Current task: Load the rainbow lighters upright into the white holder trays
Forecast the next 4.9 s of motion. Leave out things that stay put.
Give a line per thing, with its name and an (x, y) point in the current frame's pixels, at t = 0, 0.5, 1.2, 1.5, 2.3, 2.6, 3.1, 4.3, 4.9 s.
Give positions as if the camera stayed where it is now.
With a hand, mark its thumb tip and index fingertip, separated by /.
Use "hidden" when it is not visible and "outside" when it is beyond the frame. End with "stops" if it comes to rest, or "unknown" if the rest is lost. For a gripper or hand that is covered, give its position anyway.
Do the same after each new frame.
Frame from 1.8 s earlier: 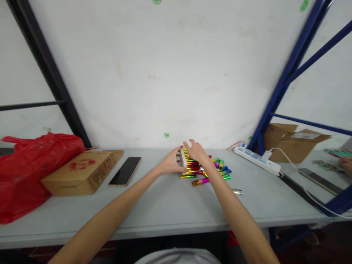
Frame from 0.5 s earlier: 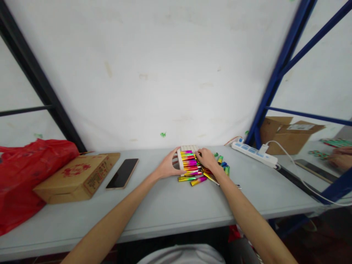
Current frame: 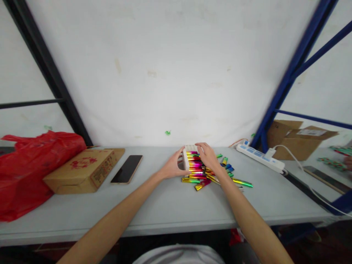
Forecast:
white holder tray: (186, 161) (187, 160) (184, 159) (186, 160) (177, 157) (170, 151) (174, 153) hidden hidden
bunch of rainbow lighters: (195, 163) (196, 166) (195, 164) (197, 166) (198, 170) (202, 172) (202, 172) hidden hidden
left hand: (191, 173)/(186, 146) (191, 174)/(187, 147) (189, 172)/(186, 149) (191, 172)/(188, 149) (182, 164)/(179, 146) (173, 152)/(168, 141) (175, 160)/(174, 154) (187, 150)/(187, 150) (185, 147)/(187, 148)
right hand: (198, 147)/(193, 145) (193, 156)/(191, 157) (201, 152)/(200, 155) (188, 160)/(186, 160) (182, 168)/(184, 167) (183, 166)/(183, 164) (188, 161)/(187, 160) (202, 149)/(200, 150) (219, 144)/(217, 145)

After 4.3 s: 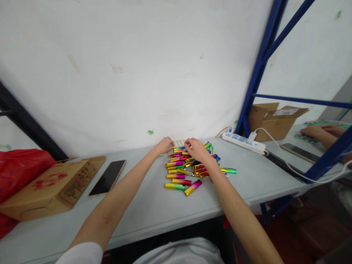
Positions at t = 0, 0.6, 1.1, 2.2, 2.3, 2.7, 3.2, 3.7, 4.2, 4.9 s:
white holder tray: (179, 144) (179, 139) (153, 168) (164, 165) (164, 165) (164, 167) (162, 168) (162, 170) (160, 170) (163, 168)
magenta and gold lighter: hidden hidden hidden (162, 142) (161, 143) (157, 151) (154, 154) (143, 161) stops
left hand: (174, 147)/(174, 148) (171, 144)/(172, 145) (141, 177)/(141, 179) (158, 174)/(157, 159) (159, 174)/(157, 160) (158, 178)/(157, 165) stops
right hand: (186, 144)/(185, 145) (203, 137)/(202, 137) (195, 148)/(190, 146) (172, 139)/(174, 146) (171, 140)/(172, 147) (163, 148)/(171, 157) (163, 151)/(169, 158) (155, 158)/(161, 162) (155, 162)/(158, 161) (190, 155)/(188, 155)

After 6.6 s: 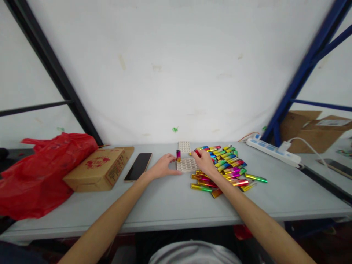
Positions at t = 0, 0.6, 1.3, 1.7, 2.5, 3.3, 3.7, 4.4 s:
red and gold lighter: (197, 153) (186, 158) (180, 157) stops
magenta and gold lighter: (217, 193) (217, 193) (217, 193) (217, 193) (219, 191) (194, 151) (195, 155) (190, 154)
right hand: (192, 151)/(196, 159) (183, 155)/(187, 160) (178, 161)/(182, 159) (193, 160)/(194, 162) (224, 192)/(219, 191) (192, 145)/(190, 150) (187, 153)/(196, 162) (186, 153)/(189, 159)

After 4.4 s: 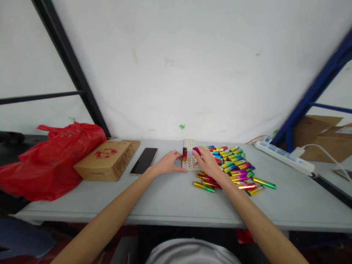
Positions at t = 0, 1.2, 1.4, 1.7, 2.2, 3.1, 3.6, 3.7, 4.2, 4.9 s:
magenta and gold lighter: (197, 152) (185, 156) stops
blue and gold lighter: hidden hidden hidden hidden (220, 152) (214, 142) (206, 147) (206, 148) (207, 149) (190, 157)
right hand: (193, 151)/(195, 157) (207, 152)/(208, 154) (216, 154)/(214, 154) (218, 156)/(214, 156) (217, 156)/(217, 157) (212, 141)/(211, 140) (199, 145)/(202, 152) (199, 144)/(204, 154) (201, 145)/(204, 154) (188, 157)/(192, 162)

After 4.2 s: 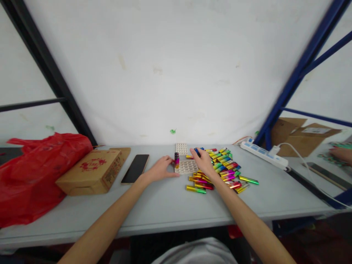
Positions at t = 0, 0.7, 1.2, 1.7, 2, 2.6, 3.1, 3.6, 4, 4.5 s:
blue and gold lighter: (197, 153) (182, 165) (178, 166) stops
green and gold lighter: hidden hidden hidden hidden hidden (223, 151) (223, 151) (225, 150) (218, 141) (191, 156)
right hand: (191, 150)/(195, 158) (180, 162)/(184, 166) (176, 168)/(180, 166) (202, 148)/(200, 147) (205, 151)/(202, 152) (239, 157)/(235, 154) (229, 157)/(229, 158) (220, 153)/(226, 146) (217, 140)/(220, 133) (185, 154)/(187, 158)

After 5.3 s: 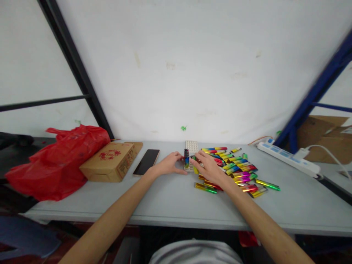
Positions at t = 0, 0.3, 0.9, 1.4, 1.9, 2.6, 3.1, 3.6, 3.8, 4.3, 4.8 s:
green and gold lighter: (195, 163) (191, 163) (185, 164) stops
silver and gold lighter: (236, 150) (236, 150) (236, 150) (236, 150) (236, 150) (232, 139) (208, 139) (201, 149) (201, 149) (203, 154) (198, 153)
right hand: (191, 160)/(195, 165) (191, 160)/(195, 165) (196, 160)/(198, 161) (223, 141)/(220, 140) (239, 147)/(235, 144) (229, 142)/(232, 140) (206, 137)/(206, 140) (195, 148)/(198, 154) (193, 148)/(200, 157) (198, 147)/(201, 157) (195, 147)/(192, 152)

